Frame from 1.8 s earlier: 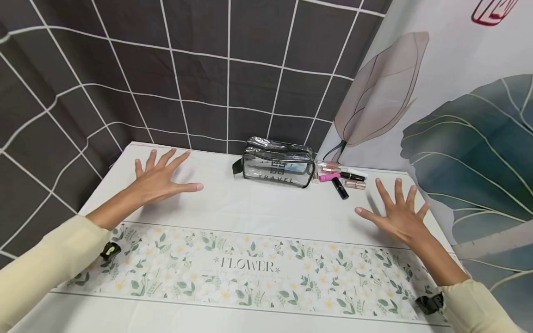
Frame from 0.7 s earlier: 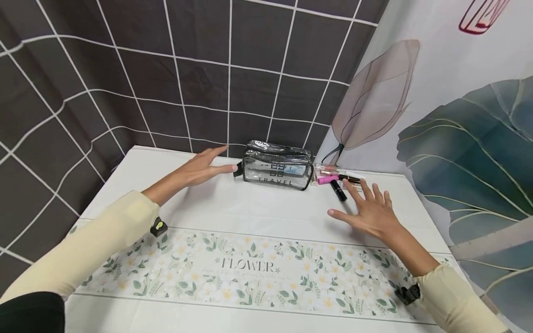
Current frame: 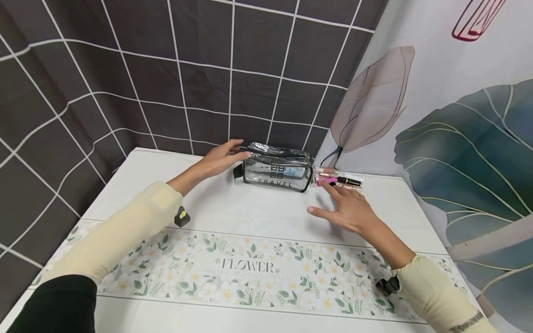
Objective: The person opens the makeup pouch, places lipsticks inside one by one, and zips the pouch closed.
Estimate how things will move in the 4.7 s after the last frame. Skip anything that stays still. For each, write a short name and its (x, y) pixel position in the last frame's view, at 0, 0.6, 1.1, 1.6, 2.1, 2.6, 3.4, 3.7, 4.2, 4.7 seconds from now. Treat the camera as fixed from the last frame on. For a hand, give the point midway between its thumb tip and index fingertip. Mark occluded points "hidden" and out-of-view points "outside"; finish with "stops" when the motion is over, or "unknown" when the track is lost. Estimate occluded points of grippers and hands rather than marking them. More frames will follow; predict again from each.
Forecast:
clear travel makeup pouch with black trim: (277, 167) (277, 167) (279, 168) (279, 171) (280, 176) (279, 181) stops
left hand: (248, 146) (250, 142) (248, 148) (248, 161) (253, 175) (263, 192) (271, 196) stops
right hand: (321, 193) (305, 191) (296, 184) (295, 181) (296, 179) (297, 179) (297, 185) (298, 191) (300, 193) (282, 215)

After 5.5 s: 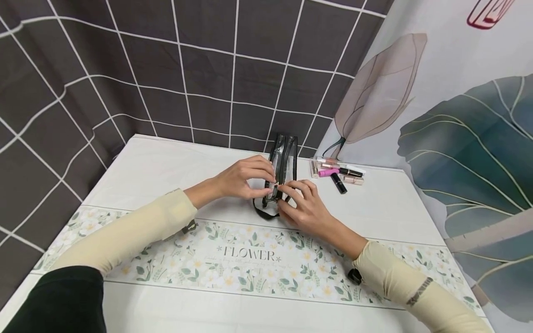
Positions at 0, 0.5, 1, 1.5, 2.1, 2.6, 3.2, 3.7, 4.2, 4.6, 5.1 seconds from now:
left hand: (276, 188) (275, 188) (275, 189) (275, 188) (274, 189) (274, 189) (273, 188) (279, 186) (280, 182) (275, 170) (269, 171)
right hand: (283, 205) (286, 205) (285, 201) (288, 194) (288, 185) (287, 178) (291, 164) (291, 158) (291, 155) (292, 154) (302, 153)

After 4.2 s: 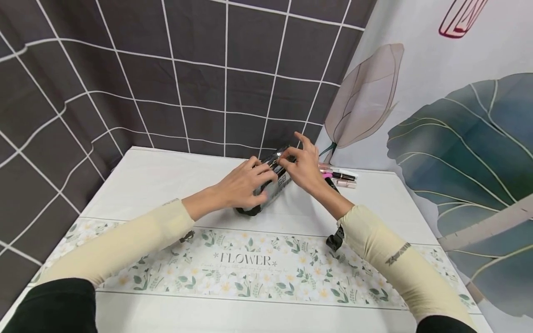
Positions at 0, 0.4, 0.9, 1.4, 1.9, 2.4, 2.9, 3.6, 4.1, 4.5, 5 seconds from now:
clear travel makeup pouch with black trim: (270, 179) (269, 183) (267, 178) (267, 176) (264, 175) stops
left hand: (274, 187) (268, 176) (263, 177) (259, 176) (250, 174) (251, 166) (251, 165) (256, 168) (254, 156) stops
right hand: (283, 161) (284, 160) (294, 159) (300, 158) (304, 160) (305, 164) (305, 173) (304, 177) (309, 176) (323, 178) (330, 179)

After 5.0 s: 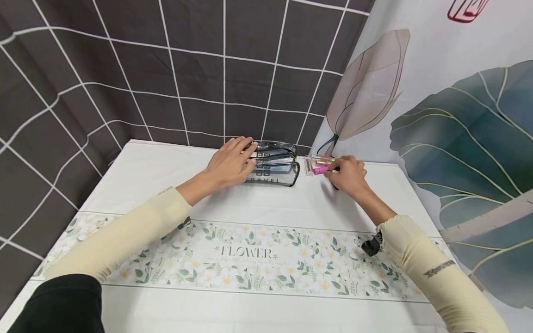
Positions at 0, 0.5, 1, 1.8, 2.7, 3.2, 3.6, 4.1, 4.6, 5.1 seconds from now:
black lipstick: (335, 184) (335, 184) (335, 184) (334, 180) (339, 173) (333, 163) (323, 153) (300, 144) (282, 146) (273, 152)
right hand: (332, 172) (339, 174) (344, 184) (345, 189) (350, 181) (346, 170) (336, 160) (313, 148) (296, 148) (285, 152)

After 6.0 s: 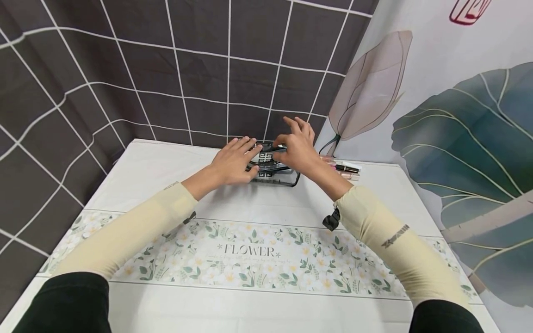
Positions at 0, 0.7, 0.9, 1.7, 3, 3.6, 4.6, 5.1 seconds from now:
right hand: (278, 151) (282, 150) (286, 149) (304, 146) (332, 157) (350, 159) (360, 176) (360, 177)

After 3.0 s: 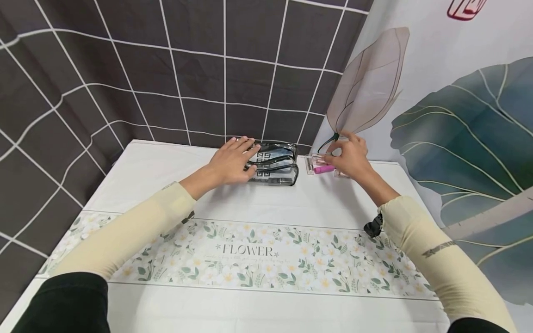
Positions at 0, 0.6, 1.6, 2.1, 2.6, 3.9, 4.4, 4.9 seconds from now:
clear and rose-gold lip gloss tube: (343, 175) (343, 175) (343, 175) (343, 173) (345, 174) (333, 161) (326, 156) (316, 147)
right hand: (331, 155) (349, 158) (359, 175) (359, 176) (361, 177) (350, 164) (341, 157) (330, 148)

